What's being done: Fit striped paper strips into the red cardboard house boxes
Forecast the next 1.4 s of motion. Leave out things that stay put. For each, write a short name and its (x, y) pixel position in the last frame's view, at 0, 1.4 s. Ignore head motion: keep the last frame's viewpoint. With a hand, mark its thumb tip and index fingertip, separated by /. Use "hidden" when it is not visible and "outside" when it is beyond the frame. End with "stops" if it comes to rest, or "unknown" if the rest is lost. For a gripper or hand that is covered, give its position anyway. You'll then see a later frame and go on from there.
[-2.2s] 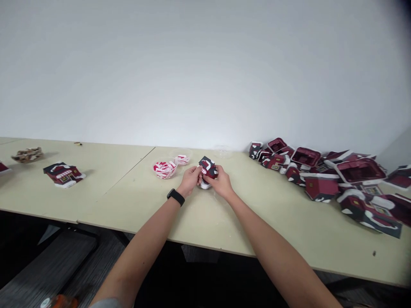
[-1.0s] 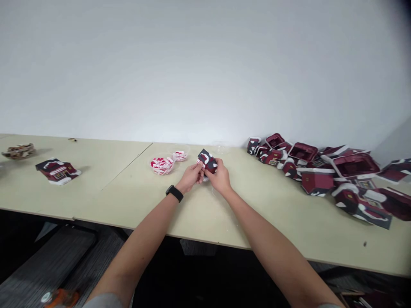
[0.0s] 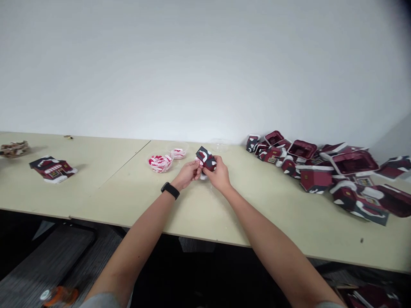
left hand: (202, 161)/(200, 169) (206, 169)/(202, 162)

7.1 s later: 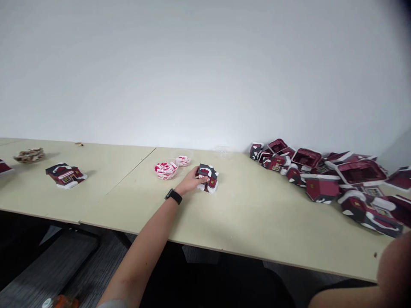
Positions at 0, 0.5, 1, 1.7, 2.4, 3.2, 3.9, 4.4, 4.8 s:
left hand: (210, 179)/(206, 171) (210, 178)/(207, 170) (210, 178)/(207, 171) (212, 177)/(208, 168) (210, 177)/(206, 168) (210, 178)/(206, 168) (205, 171)/(199, 179) stops

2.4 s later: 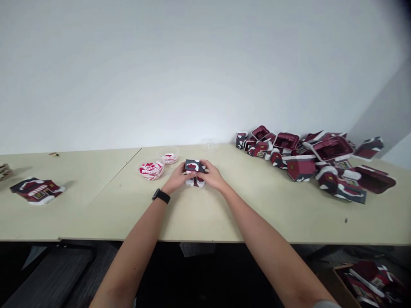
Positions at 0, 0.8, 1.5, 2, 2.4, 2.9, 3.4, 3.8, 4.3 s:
red and white striped paper strip: (193, 173) (193, 174) (190, 170) (189, 175) (191, 173) (191, 173) (190, 173) (190, 172) (185, 168)
left hand: (196, 173)/(193, 164) (196, 173)/(193, 164) (191, 167)/(187, 176) (191, 169)/(189, 176) (192, 167)/(188, 176) (194, 168)/(189, 177) (194, 167)/(189, 177) (192, 166)/(186, 174) (186, 162)/(185, 171)
right hand: (196, 174)/(196, 163) (196, 174)/(197, 163) (195, 176)/(198, 162) (193, 181)/(198, 163) (191, 183)/(198, 159) (192, 182)/(199, 159) (192, 182)/(198, 159) (193, 180)/(200, 158) (197, 177)/(199, 162)

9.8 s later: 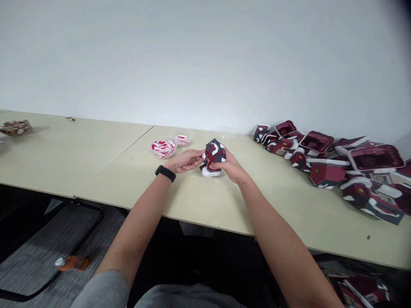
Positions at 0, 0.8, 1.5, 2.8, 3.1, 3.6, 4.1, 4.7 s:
left hand: (207, 151)/(198, 164) (209, 152)/(201, 163) (210, 153)/(204, 163) (207, 156)/(212, 154) (206, 152)/(210, 149) (209, 155)/(205, 151) stops
right hand: (209, 166)/(213, 143) (209, 167)/(215, 142) (209, 168)/(213, 142) (209, 171)/(208, 154) (210, 160)/(211, 145) (207, 155)/(213, 148) stops

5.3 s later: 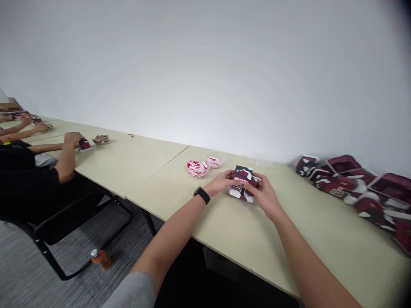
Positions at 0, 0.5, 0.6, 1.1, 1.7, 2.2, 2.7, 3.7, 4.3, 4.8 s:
left hand: (245, 183)/(243, 176) (244, 188)/(242, 174) (244, 188)/(242, 174) (245, 189)/(242, 178) (243, 187)/(244, 178) (245, 191)/(245, 178) (246, 187)/(245, 179) (245, 188)/(245, 179) (245, 192)/(245, 178) (239, 175)/(232, 177)
right hand: (244, 181)/(251, 175) (243, 185)/(251, 175) (243, 185)/(251, 174) stops

